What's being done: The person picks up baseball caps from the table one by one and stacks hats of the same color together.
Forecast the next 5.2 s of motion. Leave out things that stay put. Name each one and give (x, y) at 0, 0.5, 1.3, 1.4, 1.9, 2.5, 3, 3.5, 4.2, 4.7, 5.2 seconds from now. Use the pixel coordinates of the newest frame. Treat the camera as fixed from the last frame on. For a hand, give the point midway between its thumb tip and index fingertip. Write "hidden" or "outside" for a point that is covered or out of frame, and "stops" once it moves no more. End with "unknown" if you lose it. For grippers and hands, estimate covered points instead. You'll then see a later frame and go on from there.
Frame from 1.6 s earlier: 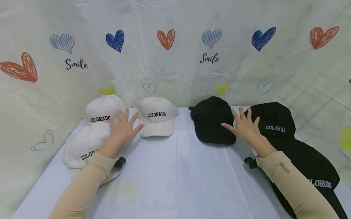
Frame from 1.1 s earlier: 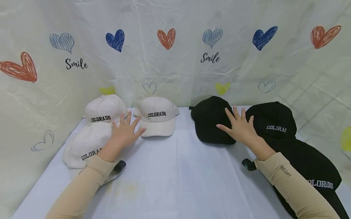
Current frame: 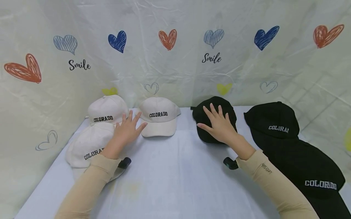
left hand: (147, 117) (147, 116) (142, 113) (142, 114) (143, 115) (144, 122) (146, 124) (148, 124) (148, 124) (148, 123) (148, 121)
right hand: (207, 116) (194, 116) (183, 115) (183, 115) (184, 118) (180, 122) (177, 128) (177, 130) (176, 128) (174, 128) (176, 123)

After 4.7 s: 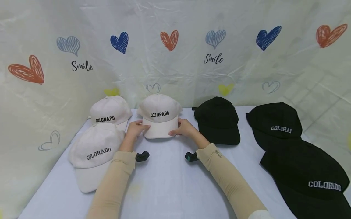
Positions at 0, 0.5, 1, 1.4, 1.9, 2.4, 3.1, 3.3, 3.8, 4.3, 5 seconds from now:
white Colorado baseball cap: (160, 116) (160, 114) (160, 115) (162, 117) (163, 118) (163, 120) (163, 126) (163, 127) (162, 131) (163, 134) (163, 141)
left hand: (149, 123) (149, 122) (151, 124) (152, 126) (152, 127) (151, 128) (151, 134) (150, 136) (149, 139) (150, 142) (149, 149)
right hand: (176, 129) (177, 124) (181, 123) (183, 125) (185, 127) (186, 129) (187, 134) (187, 136) (187, 139) (190, 141) (189, 146)

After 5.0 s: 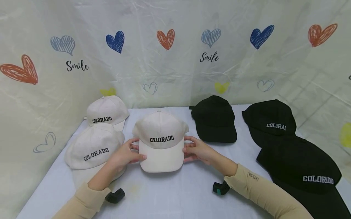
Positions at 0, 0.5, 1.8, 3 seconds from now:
white Colorado baseball cap: (161, 141) (161, 146) stops
left hand: (147, 148) (147, 152) (147, 155) (128, 144)
right hand: (187, 144) (188, 149) (191, 150) (182, 143)

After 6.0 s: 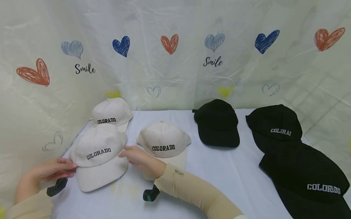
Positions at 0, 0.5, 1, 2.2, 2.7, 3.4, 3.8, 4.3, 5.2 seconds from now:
white Colorado baseball cap: (99, 156) (97, 156) (96, 154) (95, 145) (96, 139) (105, 128) (113, 124) (124, 120) (145, 117)
left hand: (79, 169) (78, 168) (77, 164) (70, 150) (71, 144) (80, 133) (89, 127) (103, 124) (125, 120)
right hand: (125, 152) (125, 152) (125, 152) (125, 143) (127, 139) (136, 129) (144, 126) (155, 123) (175, 121)

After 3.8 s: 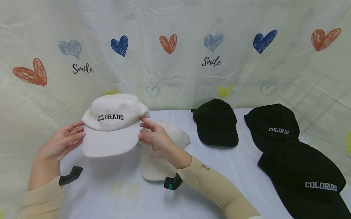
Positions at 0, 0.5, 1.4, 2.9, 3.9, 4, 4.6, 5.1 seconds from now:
white Colorado baseball cap: (112, 124) (124, 120) (146, 116) (161, 119) (163, 125) (162, 126) (164, 133) (164, 136)
left hand: (88, 128) (101, 125) (124, 120) (142, 125) (144, 132) (144, 133) (145, 137) (146, 140)
right hand: (143, 126) (155, 122) (174, 121) (188, 124) (190, 132) (190, 133) (192, 139) (192, 144)

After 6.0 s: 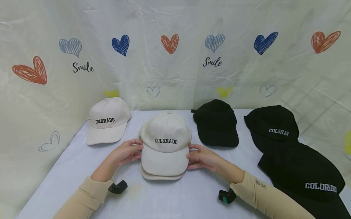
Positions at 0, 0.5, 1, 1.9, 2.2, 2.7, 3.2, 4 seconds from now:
left hand: (148, 147) (147, 149) (148, 150) (146, 150) (141, 146) (127, 132) (115, 119) (101, 118)
right hand: (191, 153) (191, 155) (191, 159) (195, 159) (197, 154) (187, 142) (158, 136) (124, 127)

